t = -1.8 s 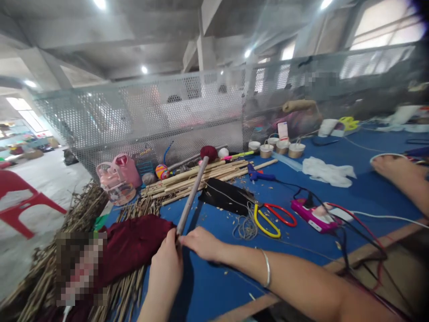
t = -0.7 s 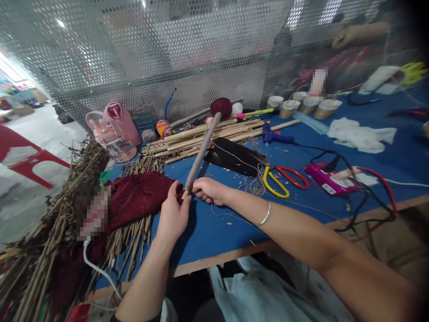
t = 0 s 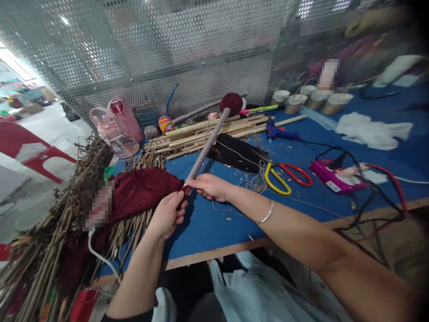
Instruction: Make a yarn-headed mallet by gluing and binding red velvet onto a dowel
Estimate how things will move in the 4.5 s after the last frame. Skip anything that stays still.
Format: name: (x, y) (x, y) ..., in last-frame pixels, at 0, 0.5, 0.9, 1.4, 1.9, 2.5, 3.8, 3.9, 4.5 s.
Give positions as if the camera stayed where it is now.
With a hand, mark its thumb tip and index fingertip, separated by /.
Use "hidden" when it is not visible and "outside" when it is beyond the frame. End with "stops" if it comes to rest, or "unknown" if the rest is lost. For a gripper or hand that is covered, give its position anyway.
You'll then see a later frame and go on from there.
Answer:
grey-wrapped mallet with dark red head: (203, 154) (203, 157) (202, 160) (208, 163) stops
strand of grey yarn: (216, 207) (218, 211) (219, 215) (228, 222) (227, 223) (226, 224) stops
left hand: (186, 191)/(191, 194) (186, 207)/(185, 200) (182, 201)/(187, 208) (184, 206)/(184, 203) (183, 205)/(183, 205) (174, 198)/(181, 205) (182, 194)/(184, 201) (183, 194)/(184, 202) (159, 197)/(152, 193)
right hand: (186, 180)/(188, 191) (185, 193)/(186, 199) (182, 195)/(185, 205) (183, 195)/(186, 201) (182, 196)/(186, 202) (182, 192)/(187, 202) (173, 203)/(189, 208) (173, 204)/(191, 207) (178, 201)/(178, 207)

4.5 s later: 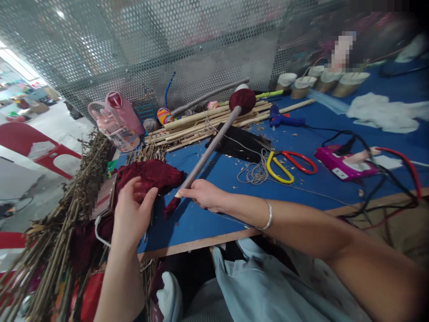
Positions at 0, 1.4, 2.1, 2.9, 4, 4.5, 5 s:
grey-wrapped mallet with dark red head: (207, 154) (189, 191) (185, 198) (197, 187) (169, 190) (162, 191) (166, 192)
strand of grey yarn: (226, 216) hidden (192, 230) hidden (205, 244) (184, 238) (206, 237)
right hand: (177, 192)/(178, 197) (174, 241)/(181, 240) (189, 228)/(190, 235) (182, 227)/(192, 240) (258, 249)/(250, 227) (192, 247)/(190, 249) (221, 240)/(215, 244)

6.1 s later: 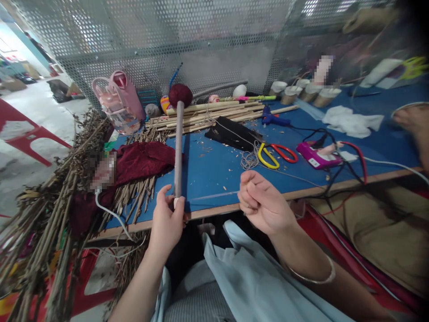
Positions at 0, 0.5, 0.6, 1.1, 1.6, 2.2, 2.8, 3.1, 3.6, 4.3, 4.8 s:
grey-wrapped mallet with dark red head: (178, 157) (214, 156) (223, 153) (230, 155) (225, 150) (182, 156) (174, 160) stops
strand of grey yarn: (214, 195) (211, 187) (213, 191) (213, 184) (212, 187) (211, 183) (221, 176) (213, 176) (209, 180) (209, 181) (213, 197)
left hand: (183, 197)/(177, 189) (210, 195)/(210, 186) (213, 194)/(212, 191) (215, 191)/(210, 184) (211, 200)/(208, 189) (197, 194)/(195, 185) (218, 184)/(219, 185) (210, 185)/(214, 186) (203, 184)/(207, 185) (204, 183)/(208, 187) (200, 177)/(200, 183)
right hand: (245, 182)/(243, 181) (218, 178)/(219, 172) (218, 178)/(219, 172) (216, 173)/(216, 167) (211, 179)/(213, 174) (220, 170)/(221, 166) (221, 166)/(224, 161) (212, 170)/(212, 168) (214, 175)/(209, 179) (213, 177)/(212, 183) (253, 152)/(257, 147)

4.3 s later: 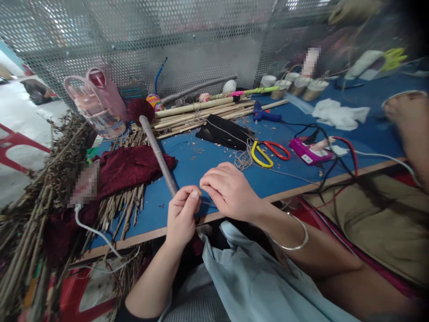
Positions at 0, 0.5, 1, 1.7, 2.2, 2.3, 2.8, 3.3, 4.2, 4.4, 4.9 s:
scissors with yellow and red handles: (265, 149) (264, 150) (262, 149) (268, 150) (249, 183) (243, 193) (220, 200) stops
strand of grey yarn: (200, 190) (206, 208) (204, 203) (205, 204) (204, 203) (205, 202) (190, 194) (192, 195) stops
left hand: (196, 192)/(201, 195) (190, 186)/(191, 192) (187, 185)/(189, 190) (187, 186)/(189, 192) (187, 186)/(187, 190) (188, 186)/(188, 190) (191, 189)/(191, 192) stops
right hand: (205, 185)/(204, 190) (246, 152)/(249, 146) (249, 153)/(259, 148) (264, 151)/(273, 142) unknown

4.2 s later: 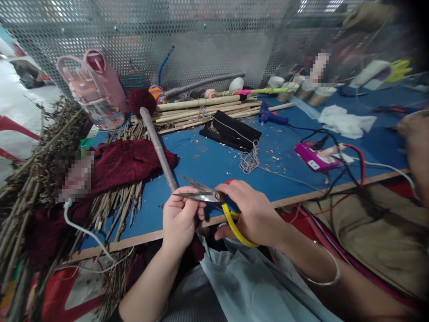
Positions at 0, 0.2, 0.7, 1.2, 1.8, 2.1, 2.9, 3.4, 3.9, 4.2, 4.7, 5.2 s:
grey-wrapped mallet with dark red head: (166, 166) (166, 166) (166, 166) (166, 166) (166, 166) (166, 166) (166, 166) (170, 174) (144, 179) (159, 178) (167, 170) (167, 170)
scissors with yellow and red handles: (225, 202) (225, 201) (227, 201) (255, 185) (276, 159) stops
strand of grey yarn: (197, 199) (199, 199) (200, 199) (213, 207) (209, 208) (204, 189) (215, 211) (207, 215) (205, 210) (201, 209) (170, 223) (203, 223)
left hand: (196, 192)/(195, 193) (198, 193)/(195, 194) (198, 192)/(194, 195) (195, 189)/(194, 193) (196, 188)/(199, 188) (196, 185)/(197, 185) (172, 184)/(182, 166) (197, 235)/(207, 237) (156, 231)/(162, 232) (172, 226)/(182, 219) (183, 236)/(178, 224) (205, 219)/(205, 213)
right hand: (215, 231)/(217, 191) (216, 220)/(218, 190) (220, 213)/(219, 191) (238, 184)/(245, 170) (217, 190)/(212, 172) (213, 188)/(207, 190) (224, 205)/(221, 201) (220, 208)/(223, 204) (261, 181)/(274, 175) (257, 170)/(236, 182) (247, 162)/(206, 173) (223, 194)/(184, 169)

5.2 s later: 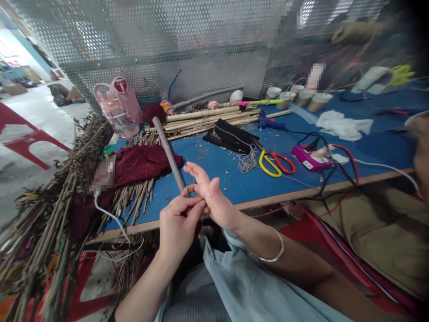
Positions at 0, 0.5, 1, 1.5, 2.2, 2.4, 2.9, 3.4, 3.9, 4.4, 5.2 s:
scissors with yellow and red handles: (272, 159) (272, 159) (272, 159) (272, 159) (272, 159) (272, 159) (272, 159) (272, 159) (272, 159) (274, 160) (272, 194)
strand of grey yarn: (201, 204) (174, 200) (182, 199) (189, 174) (204, 190) (196, 175) (191, 170) (212, 185) (207, 175) (213, 187) (215, 186)
left hand: (203, 203)/(204, 199) (155, 203)/(152, 202) (168, 211)/(168, 212) (168, 169)/(165, 169) (206, 180)/(207, 183) (201, 175)/(203, 181) (198, 177)/(199, 167) (208, 190)/(211, 193) (187, 184)/(185, 193) (190, 175)/(187, 183) (210, 154)/(205, 162)
right hand: (214, 177)/(187, 164) (195, 196)/(199, 201) (197, 189)/(202, 196) (202, 172)/(206, 177) (207, 198)/(206, 202) (229, 187)/(227, 182) (268, 160)/(277, 148) (219, 178)/(216, 183) (230, 157)/(235, 166) (263, 158)/(266, 153) (276, 206)/(255, 185)

